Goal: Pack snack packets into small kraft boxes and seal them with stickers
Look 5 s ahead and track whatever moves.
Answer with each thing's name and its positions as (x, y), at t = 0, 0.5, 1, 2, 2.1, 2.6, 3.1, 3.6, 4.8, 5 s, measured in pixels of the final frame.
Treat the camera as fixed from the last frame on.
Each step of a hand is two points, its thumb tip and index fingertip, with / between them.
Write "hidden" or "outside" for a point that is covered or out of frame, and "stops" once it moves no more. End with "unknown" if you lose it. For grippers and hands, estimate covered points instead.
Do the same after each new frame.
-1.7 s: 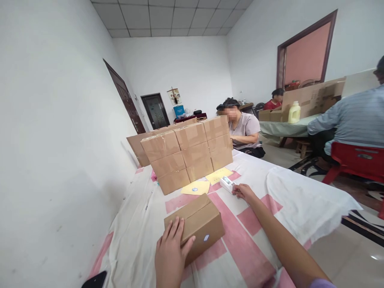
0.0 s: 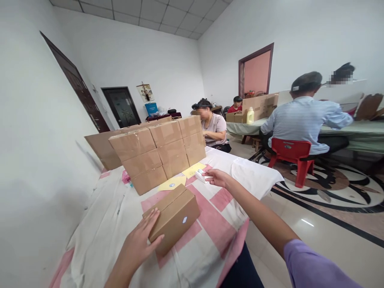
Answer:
strip of clear tape: hidden (187, 184) (173, 204) (174, 204) (175, 204) (171, 207) (172, 206) (172, 206) (165, 207) (165, 207)
left hand: (159, 232)/(159, 211) (179, 233)/(168, 218) (183, 235)/(178, 219) (184, 232)/(177, 218) (184, 232)/(176, 218) (186, 232)/(176, 218) (186, 232)/(177, 218) (189, 232)/(178, 217) (158, 243)/(154, 230) (158, 242)/(154, 231)
right hand: (205, 172)/(205, 172) (183, 177)/(186, 179) (177, 206)/(176, 206) unknown

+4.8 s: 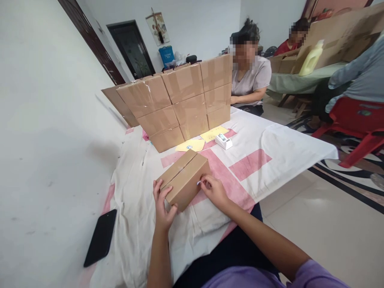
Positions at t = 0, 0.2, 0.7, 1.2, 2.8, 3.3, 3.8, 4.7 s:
small kraft cardboard box: (183, 179) (183, 179) (185, 188) (194, 195) (248, 114) (243, 113) (241, 113) (239, 117)
blue-edged white sticker: (199, 182) (201, 185) (205, 137) (190, 146) stops
right hand: (202, 183)/(201, 185) (206, 187)/(206, 187) (206, 138)/(209, 139) (191, 146)/(191, 144) (239, 113)/(256, 109) (240, 108)/(249, 98) (241, 107)/(247, 100) (241, 110)/(248, 103)

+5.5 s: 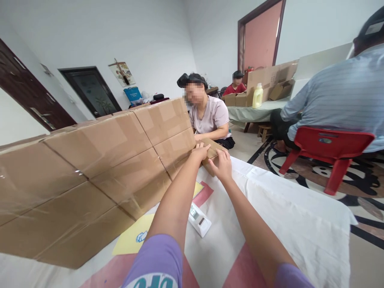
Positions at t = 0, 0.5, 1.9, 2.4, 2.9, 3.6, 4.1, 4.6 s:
left hand: (211, 154)/(209, 148) (106, 259)/(112, 250) unknown
right hand: (209, 160)/(215, 151) (191, 167)/(192, 158) unknown

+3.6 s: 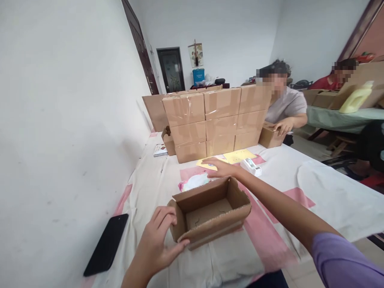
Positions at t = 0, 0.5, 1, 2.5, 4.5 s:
small kraft cardboard box: (210, 212) (205, 207) (208, 227) (203, 218) (206, 210)
pink and white snack packet: (194, 182) (199, 169) (224, 172) (204, 209) hidden
left hand: (184, 235)/(176, 229) (183, 232)/(175, 227) (189, 239)/(196, 240) (187, 236)/(194, 226) (198, 224)/(196, 201)
right hand: (208, 176)/(201, 165) (205, 177)/(200, 163) (239, 173)/(216, 155) (207, 181)/(210, 183) (254, 157)/(254, 157)

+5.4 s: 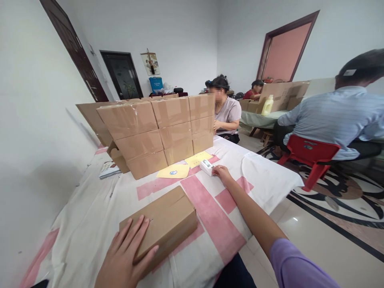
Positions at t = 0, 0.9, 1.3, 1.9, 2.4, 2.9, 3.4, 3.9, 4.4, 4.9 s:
small kraft cardboard box: (160, 227) (162, 225) (166, 216) (166, 215) (170, 215) (175, 216) stops
strip of clear tape: hidden hidden hidden hidden (212, 185) (171, 210) (171, 207) (170, 205) stops
left hand: (152, 247)/(148, 221) (152, 243)/(148, 220) (157, 233)/(152, 214) (163, 233)/(156, 214) (158, 241)/(154, 216) (190, 253)/(167, 224) (188, 252)/(167, 225) (188, 252)/(167, 225) (190, 249)/(168, 225) (190, 248)/(168, 225)
right hand: (213, 164)/(211, 164) (212, 171)/(218, 171) (211, 168)/(212, 170) (215, 172)/(218, 175) (212, 184)/(215, 185) (173, 216)/(175, 215) (174, 214)/(173, 213) (172, 211)/(175, 209) (168, 210)/(175, 207) (171, 209)/(178, 206)

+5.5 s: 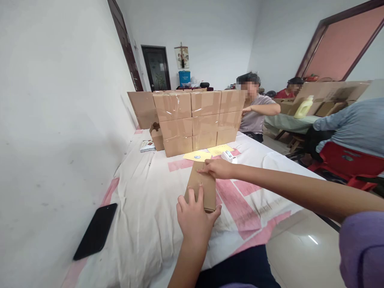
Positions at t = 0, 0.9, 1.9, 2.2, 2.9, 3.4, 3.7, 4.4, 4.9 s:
blue-edged white sticker: (197, 156) (197, 156) (197, 156) (195, 156) (205, 148) (224, 152) (224, 160) (220, 154) (216, 156)
strip of clear tape: (200, 173) (201, 175) (204, 184) (204, 184) (204, 184) hidden hidden hidden (200, 178)
right hand: (207, 173)/(199, 176) (216, 178)/(202, 176) (198, 158)/(200, 159) (199, 157)/(199, 158) (207, 149)/(208, 150) (224, 153)/(226, 152) (224, 158)/(224, 156) (225, 169)/(224, 154) (219, 173)/(223, 154)

